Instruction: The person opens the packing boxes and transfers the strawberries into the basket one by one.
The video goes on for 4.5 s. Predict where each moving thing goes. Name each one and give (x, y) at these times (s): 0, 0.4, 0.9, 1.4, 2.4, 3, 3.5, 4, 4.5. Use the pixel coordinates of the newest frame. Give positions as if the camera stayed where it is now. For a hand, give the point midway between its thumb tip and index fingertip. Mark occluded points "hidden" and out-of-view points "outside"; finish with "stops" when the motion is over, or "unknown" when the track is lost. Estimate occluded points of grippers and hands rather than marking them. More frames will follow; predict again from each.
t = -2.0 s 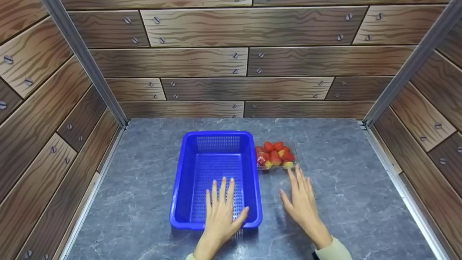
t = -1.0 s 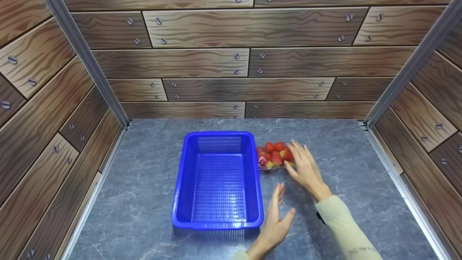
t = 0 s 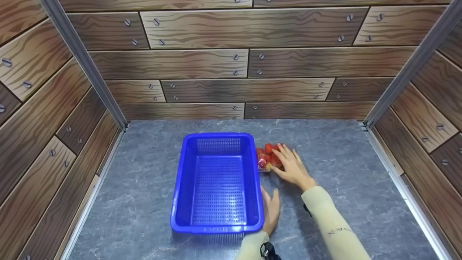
left hand: (271, 188) (271, 181) (269, 178) (267, 175) (269, 171) stops

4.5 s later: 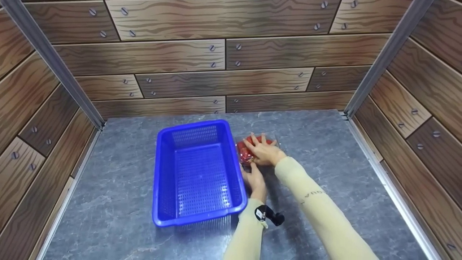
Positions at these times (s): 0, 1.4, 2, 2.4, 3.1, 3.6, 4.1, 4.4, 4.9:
blue plastic basket: (199, 173) (199, 173) (199, 173) (199, 173) (193, 175) (200, 187) stops
clear plastic clamshell box: (257, 152) (261, 160) stops
left hand: (252, 165) (252, 173) (253, 183) (254, 212) (219, 218) (227, 231) unknown
right hand: (255, 153) (258, 148) (276, 122) (287, 134) (286, 146) (285, 145) (288, 143) (286, 142) (267, 158)

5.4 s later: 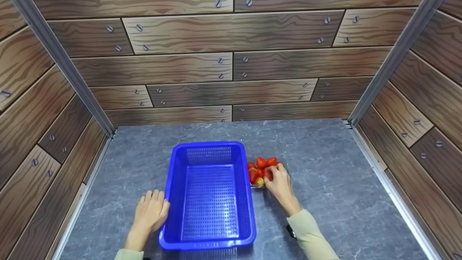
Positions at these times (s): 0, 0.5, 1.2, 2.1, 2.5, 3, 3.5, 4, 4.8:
red strawberry with yellow end: (269, 175) (267, 174) (269, 173) (254, 158) (237, 148) (209, 145) (196, 165) (199, 172) (199, 173)
right hand: (272, 176) (271, 176) (272, 174) (257, 160) (242, 151) (216, 150) (204, 168) (207, 174) (207, 175)

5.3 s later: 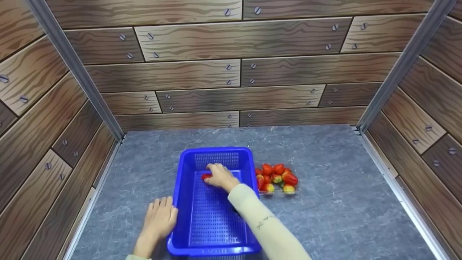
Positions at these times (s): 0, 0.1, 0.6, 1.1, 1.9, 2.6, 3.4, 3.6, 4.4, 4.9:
right hand: (214, 176) (215, 173) (229, 156) (265, 155) (283, 172) (283, 175) (279, 176) (279, 176) (279, 179) (280, 180)

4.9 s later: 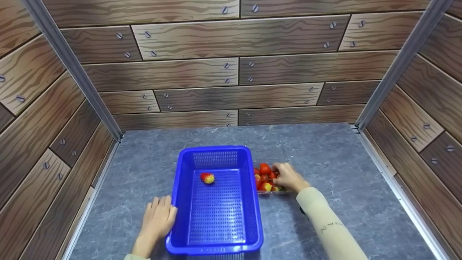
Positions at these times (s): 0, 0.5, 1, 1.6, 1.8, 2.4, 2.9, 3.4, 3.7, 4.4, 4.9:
round red strawberry: (276, 172) (277, 171) (275, 168) (262, 154) (253, 154) (232, 164) (223, 170) (228, 176) (228, 176) (228, 177) (232, 179)
right hand: (278, 178) (278, 177) (278, 171) (264, 159) (256, 158) (236, 167) (231, 174) (238, 178) (236, 178) (235, 177) (234, 167)

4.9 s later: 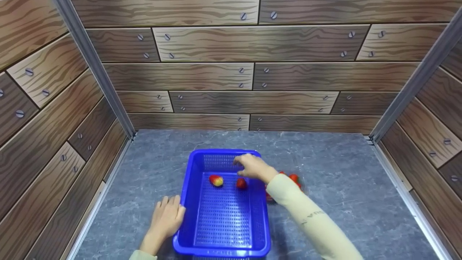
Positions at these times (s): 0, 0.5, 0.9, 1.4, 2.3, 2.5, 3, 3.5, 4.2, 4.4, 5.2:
long red strawberry with yellow end: (292, 186) (292, 186) (292, 186) (290, 185) (289, 184) (289, 184) (289, 178) (278, 169) (244, 175) (233, 178) (210, 191)
right hand: (243, 171) (266, 162) (289, 174) (297, 187) (296, 187) (297, 187) (296, 181) (284, 173) (252, 178) (241, 181) (220, 194)

